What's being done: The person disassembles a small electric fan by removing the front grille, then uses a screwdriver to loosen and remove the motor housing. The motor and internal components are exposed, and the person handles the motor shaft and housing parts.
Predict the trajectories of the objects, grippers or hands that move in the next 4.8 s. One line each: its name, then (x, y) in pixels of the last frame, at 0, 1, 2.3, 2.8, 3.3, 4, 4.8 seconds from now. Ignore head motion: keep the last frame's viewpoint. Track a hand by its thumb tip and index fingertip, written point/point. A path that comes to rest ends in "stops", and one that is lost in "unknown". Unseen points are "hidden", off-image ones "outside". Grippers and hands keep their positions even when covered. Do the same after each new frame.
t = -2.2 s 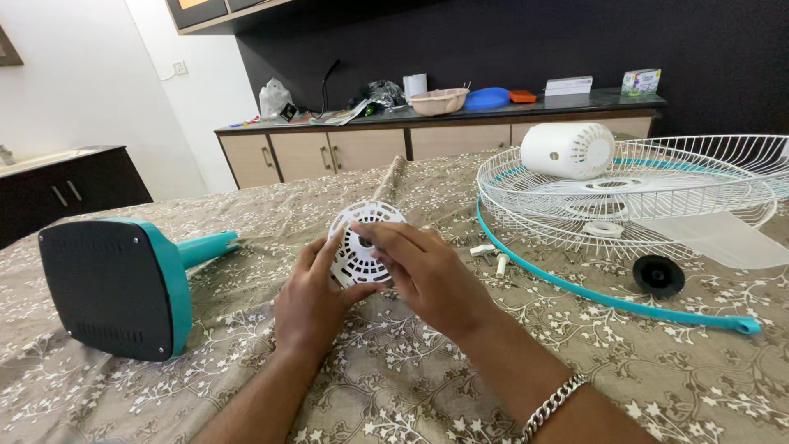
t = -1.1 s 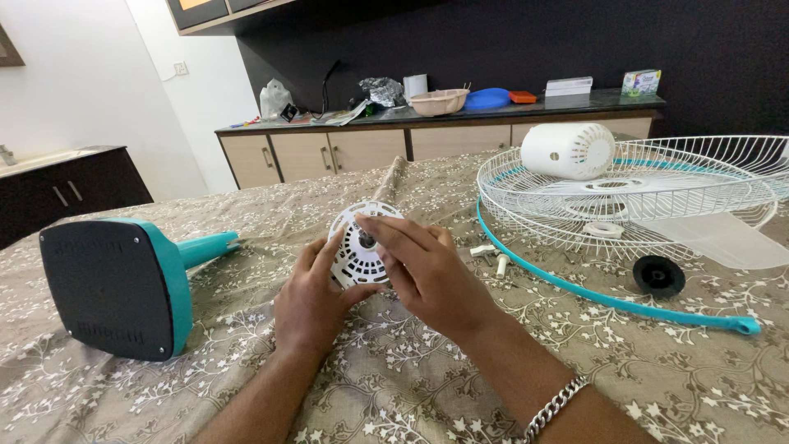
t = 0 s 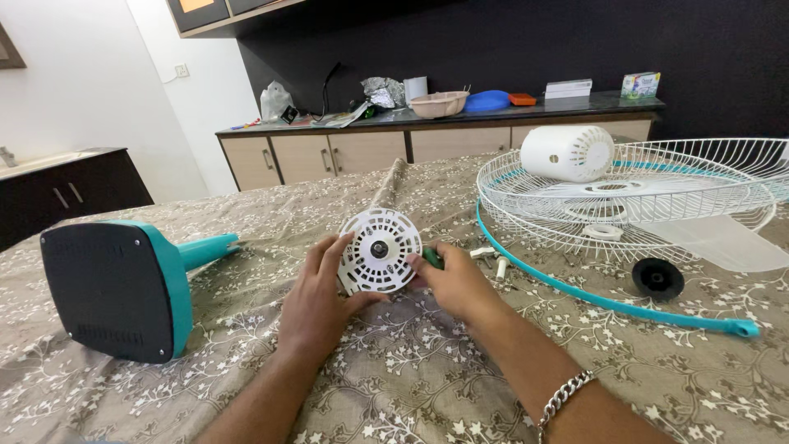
green-handled screwdriver: (430, 258) (524, 267) (436, 247) (428, 239) (426, 236) (420, 228) (408, 232)
left hand: (385, 305)/(342, 237) (391, 300)/(325, 229) (386, 307)/(335, 224) (387, 308)/(339, 227) stops
right hand: (411, 256)/(412, 262) (513, 298)/(519, 287) (409, 257)/(418, 259) (405, 248)/(400, 245) (402, 247)/(402, 250) (400, 242)/(414, 242) (390, 247)/(411, 246)

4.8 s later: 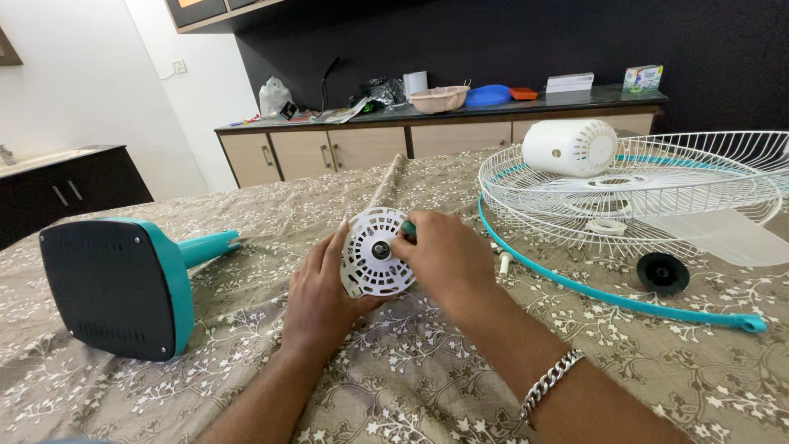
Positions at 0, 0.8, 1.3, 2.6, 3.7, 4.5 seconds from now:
green-handled screwdriver: (408, 228) (437, 210) (433, 202) (421, 219) hidden hidden
right hand: (390, 243)/(411, 242) (419, 212)/(415, 217) (422, 211)/(418, 206) (400, 227)/(416, 194) (380, 233)/(370, 202) (405, 227)/(388, 201)

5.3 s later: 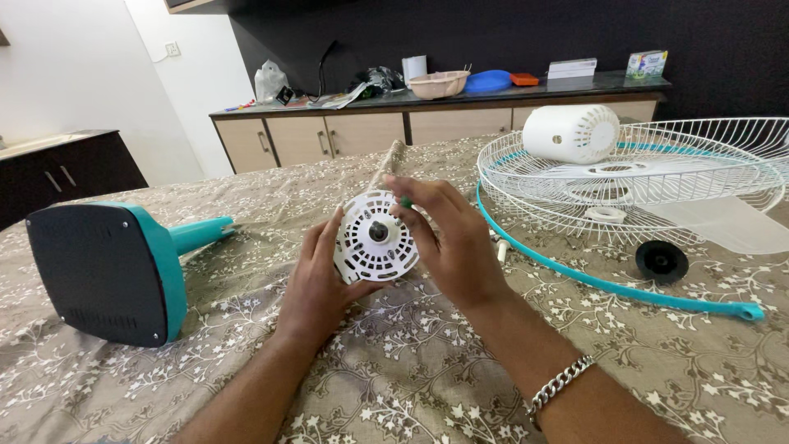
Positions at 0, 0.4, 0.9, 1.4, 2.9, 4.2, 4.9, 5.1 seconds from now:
green-handled screwdriver: (406, 203) (411, 199) (409, 204) (403, 201) (407, 205) (409, 204) (396, 201) (465, 165)
right hand: (394, 215)/(388, 177) (406, 208)/(397, 167) (409, 203)/(400, 161) (404, 209)/(394, 166) (404, 210)/(396, 167) (400, 208)/(397, 173) (385, 213)/(392, 190) (446, 169)/(444, 174)

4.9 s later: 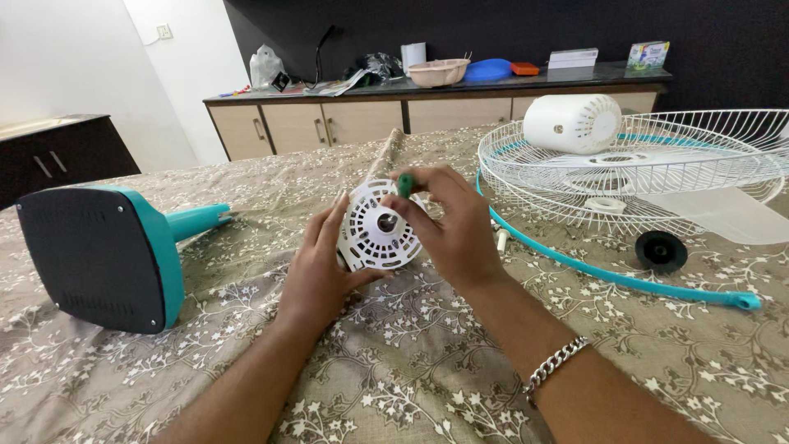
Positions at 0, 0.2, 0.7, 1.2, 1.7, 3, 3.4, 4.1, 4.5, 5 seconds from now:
fan motor with round white vented cover: (381, 224) (382, 224) (381, 224) (378, 223) (378, 224) (375, 218) (374, 220) (361, 231) stops
green-handled screwdriver: (404, 186) (474, 152) (545, 218) (530, 229) (514, 224) (451, 258) stops
left hand: (387, 281)/(343, 199) (388, 279)/(340, 195) (388, 280)/(334, 196) (383, 278)/(331, 196) (383, 276)/(331, 197) (383, 270)/(324, 197) (382, 270)/(329, 196) stops
right hand: (392, 199)/(399, 176) (454, 156)/(452, 162) (533, 252)/(545, 247) (529, 263)/(545, 255) (506, 244)/(531, 246) (443, 249)/(462, 245) (393, 193)/(387, 184) (353, 231)/(348, 219) (359, 237)/(361, 230) (365, 244)/(366, 238)

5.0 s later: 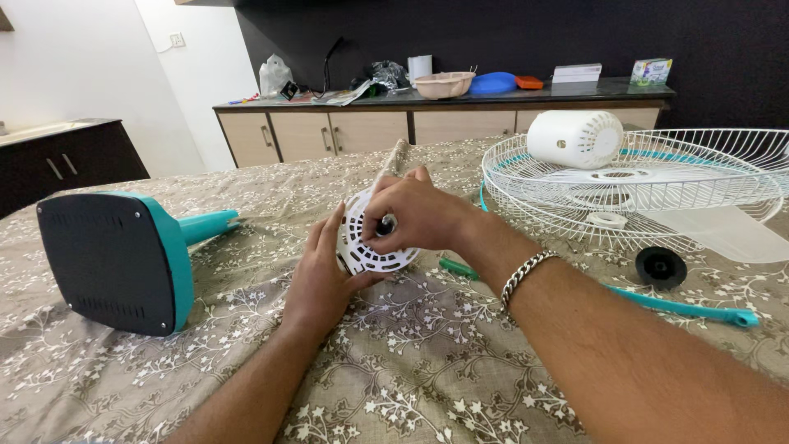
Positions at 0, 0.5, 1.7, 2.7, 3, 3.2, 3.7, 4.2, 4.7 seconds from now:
green-handled screwdriver: (459, 269) (459, 269) (459, 269) (442, 152) (372, 208) (372, 203) (380, 195) (376, 211) (378, 210)
right hand: (371, 252)/(372, 247) (370, 253)/(370, 247) (363, 248)/(359, 216) (432, 158)/(427, 160) (352, 225)/(360, 209) (356, 223)/(364, 210) (365, 209)/(375, 200) (359, 232)/(362, 211) (375, 224)/(359, 178)

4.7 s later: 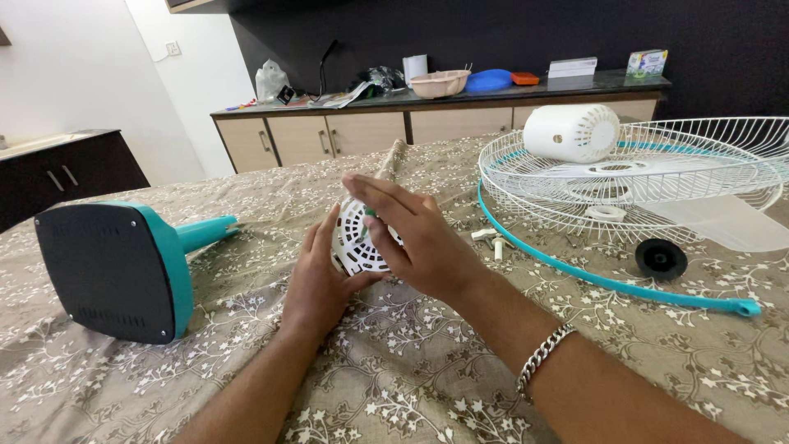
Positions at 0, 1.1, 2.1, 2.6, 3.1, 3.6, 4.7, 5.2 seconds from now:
fan motor with round white vented cover: (361, 241) (365, 240) (352, 250) (355, 255) (356, 253) (355, 255) (360, 244) (368, 232)
green-handled screwdriver: (369, 212) (353, 227) (346, 224) (343, 222) hidden hidden hidden (348, 233)
right hand: (367, 226)/(349, 181) (345, 244)/(327, 213) (355, 243)/(325, 216) (336, 238)/(310, 204) (335, 233)/(310, 211) (339, 235)/(320, 214) (345, 237)/(325, 211) (340, 255)/(340, 230)

